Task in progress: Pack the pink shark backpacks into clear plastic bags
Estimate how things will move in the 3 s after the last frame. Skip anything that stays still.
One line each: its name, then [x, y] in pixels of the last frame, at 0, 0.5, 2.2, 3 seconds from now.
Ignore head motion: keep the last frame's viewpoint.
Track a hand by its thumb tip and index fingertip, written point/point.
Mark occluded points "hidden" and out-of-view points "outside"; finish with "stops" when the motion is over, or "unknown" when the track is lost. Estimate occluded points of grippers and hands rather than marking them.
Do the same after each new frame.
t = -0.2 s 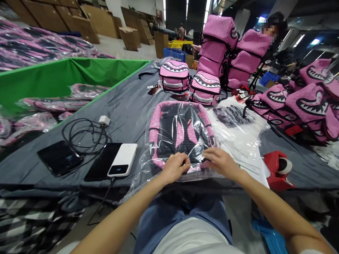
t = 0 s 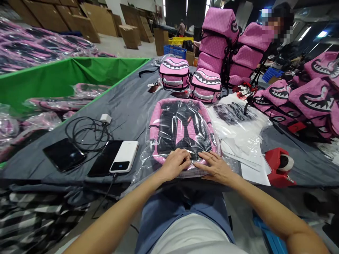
left hand: [191, 163]/[188, 165] [162, 162]/[162, 163] [163, 161]/[156, 166] [164, 158]/[159, 162]
right hand: [202, 177]/[194, 165] [202, 175]/[194, 163] [278, 179]/[280, 192] [174, 151]/[179, 146]

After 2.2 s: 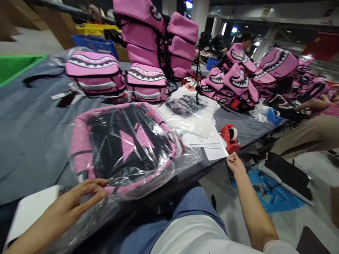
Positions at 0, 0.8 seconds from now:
right hand: [229, 148]/[234, 156] [124, 170]/[129, 161]

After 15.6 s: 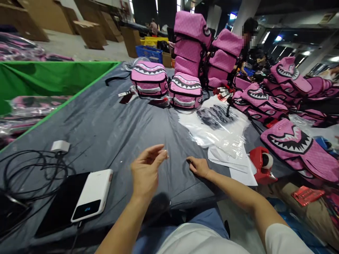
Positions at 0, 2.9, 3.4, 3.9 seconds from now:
pink shark backpack with black straps: [186, 91] [169, 161] [173, 169] [169, 164]
right hand: [190, 165]/[186, 160] [186, 190]/[188, 166] [187, 172]/[180, 167] [135, 140]/[131, 137]

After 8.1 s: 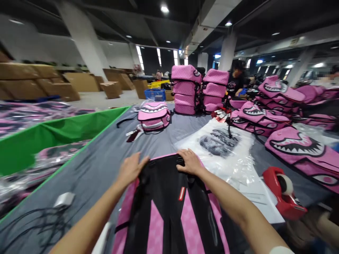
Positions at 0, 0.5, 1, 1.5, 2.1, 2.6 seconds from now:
pink shark backpack with black straps: [168, 208] [175, 185] [177, 193] [173, 224] [173, 214] [176, 212]
right hand: [176, 167]/[175, 154] [176, 173]/[175, 163] [178, 174]/[177, 166] [182, 177]/[179, 170] [177, 165]/[178, 159] [191, 158]/[186, 152]

